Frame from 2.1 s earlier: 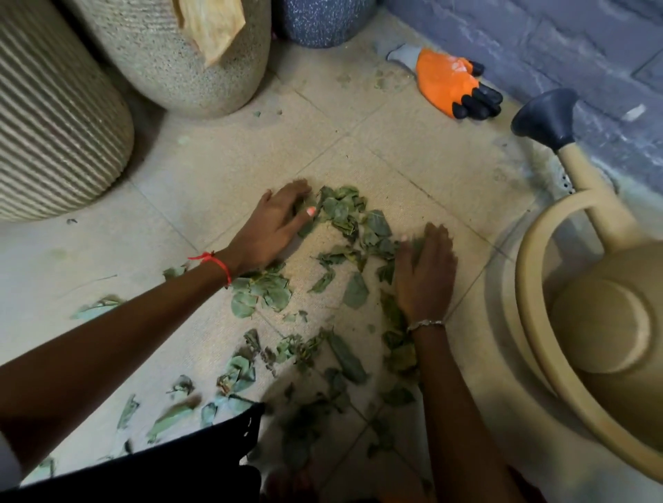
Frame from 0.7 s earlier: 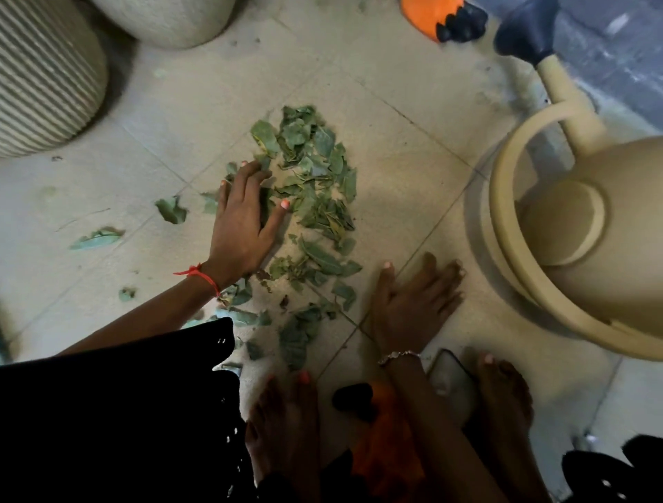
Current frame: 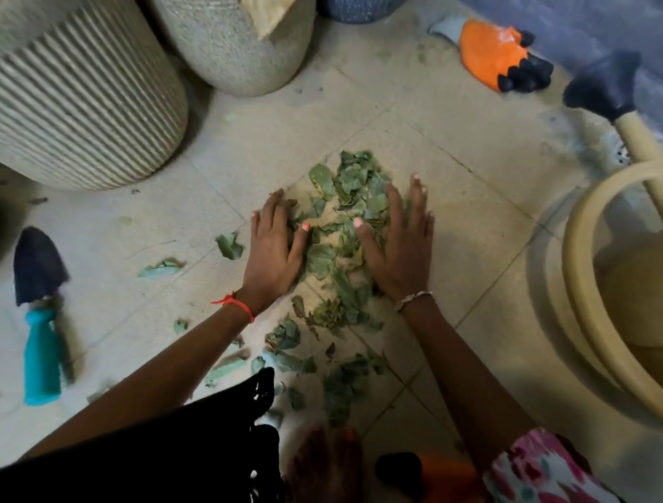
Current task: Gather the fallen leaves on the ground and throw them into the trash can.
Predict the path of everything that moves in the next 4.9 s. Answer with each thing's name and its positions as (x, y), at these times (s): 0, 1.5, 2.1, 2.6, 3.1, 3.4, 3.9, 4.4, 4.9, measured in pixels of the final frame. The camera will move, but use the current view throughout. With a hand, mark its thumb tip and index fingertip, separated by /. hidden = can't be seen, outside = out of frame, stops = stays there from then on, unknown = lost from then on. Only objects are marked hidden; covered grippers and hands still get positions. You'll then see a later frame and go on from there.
bunch of dry green leaves: (340, 233) (332, 247) (312, 233) (276, 253) (260, 270) (256, 291) (217, 316) (235, 304) (253, 300)
left hand: (306, 222)/(292, 199) (325, 200)/(338, 190) (313, 194)/(330, 193) (275, 204)/(301, 198) (261, 215)/(270, 233) (247, 225)/(261, 228) (185, 263)/(189, 282) (307, 415)/(298, 395) (216, 253)/(219, 268)
right hand: (357, 218)/(386, 183) (340, 220)/(369, 200) (317, 198)/(308, 202) (278, 207)/(268, 188) (250, 211)/(279, 182) (222, 225)/(252, 202) (279, 391)/(292, 301) (300, 265)/(328, 231) (289, 253)/(326, 213)

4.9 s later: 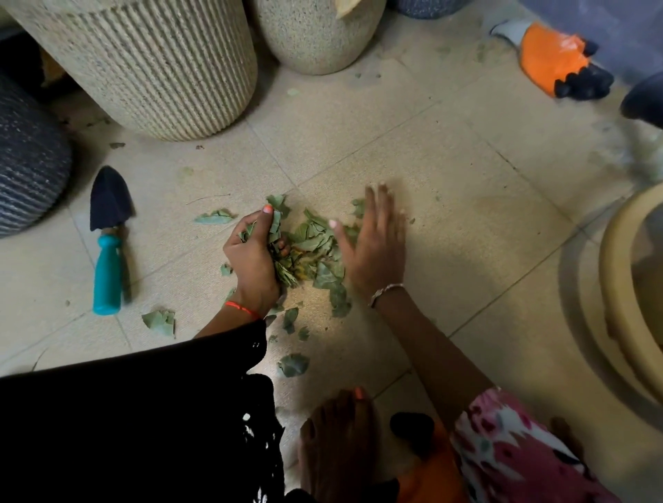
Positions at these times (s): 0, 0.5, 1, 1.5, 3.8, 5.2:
bunch of dry green leaves: (295, 254) (292, 250) (292, 235) (299, 241) hidden hidden
left hand: (269, 206)/(273, 218) (284, 225)/(284, 227) (287, 217)/(288, 210) (291, 198)/(298, 189) unknown
right hand: (334, 216)/(371, 187) (296, 259)/(313, 215) (278, 255)/(307, 199) (302, 197)/(299, 192) unknown

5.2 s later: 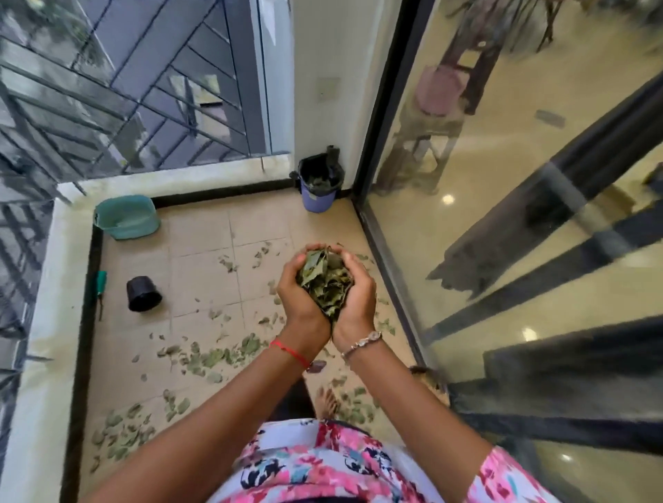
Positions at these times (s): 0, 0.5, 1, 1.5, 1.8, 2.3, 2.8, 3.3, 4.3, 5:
bunch of dry green leaves: hidden hidden hidden (323, 173) (320, 181) (314, 183) (314, 183) hidden hidden hidden

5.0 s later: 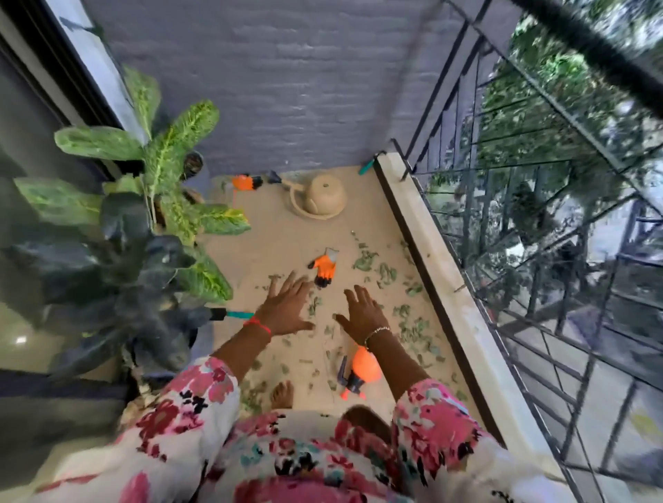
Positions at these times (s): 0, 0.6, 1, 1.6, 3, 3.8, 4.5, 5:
bunch of dry green leaves: (369, 261) (369, 261) (369, 261) (369, 261) (371, 264) (386, 266) (388, 260) (389, 261)
left hand: (317, 324)/(309, 276) (347, 209)/(349, 184) (375, 157)/(379, 139) (365, 120)/(385, 118) (360, 244)/(366, 234) (388, 252)/(396, 252) (395, 247)/(403, 241) (400, 252)/(407, 251)
right hand: (336, 311)/(347, 284) (379, 210)/(390, 206) (405, 153)/(414, 154) (394, 143)/(405, 155) (369, 261)/(373, 274) (383, 262)/(390, 274) (381, 252)/(395, 261) (390, 259)/(400, 271)

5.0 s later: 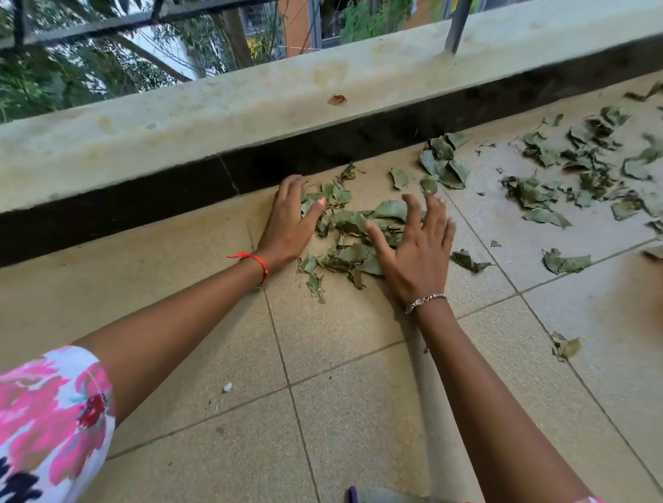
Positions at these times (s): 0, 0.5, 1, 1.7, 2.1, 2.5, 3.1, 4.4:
bunch of dry green leaves: (352, 236) (362, 245) (370, 246) (368, 244) (375, 270) (372, 276) (361, 294) (322, 276)
left hand: (322, 195)/(310, 174) (369, 185)/(372, 174) (375, 183)/(382, 174) (382, 191)/(387, 181) (354, 181)/(373, 194) (361, 222)/(375, 217) (336, 229)/(350, 220) (335, 246)/(352, 241)
right hand: (370, 221)/(405, 192) (408, 201)/(420, 192) (437, 139)/(455, 132) (401, 182)/(396, 176) (471, 203)/(475, 201) (411, 234)/(401, 217) (346, 366)/(388, 269) (333, 254)/(334, 228)

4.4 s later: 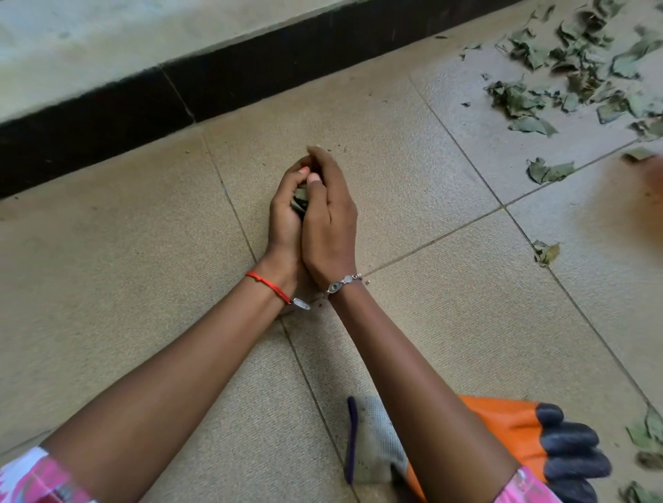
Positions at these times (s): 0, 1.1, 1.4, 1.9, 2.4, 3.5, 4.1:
bunch of dry green leaves: (302, 205) (289, 191) (270, 195) (242, 196) (230, 188) (302, 209) (279, 197)
left hand: (313, 170)/(332, 162) (263, 147)/(278, 161) (247, 149)/(247, 169) (209, 143)/(219, 170) (189, 138)/(204, 166) (271, 161)/(287, 184) unknown
right hand: (312, 177)/(310, 149) (316, 119)/(307, 109) (314, 173)/(304, 159) (269, 260)/(297, 194) (284, 219)/(281, 201) (352, 177)/(351, 153) (275, 206)/(281, 171)

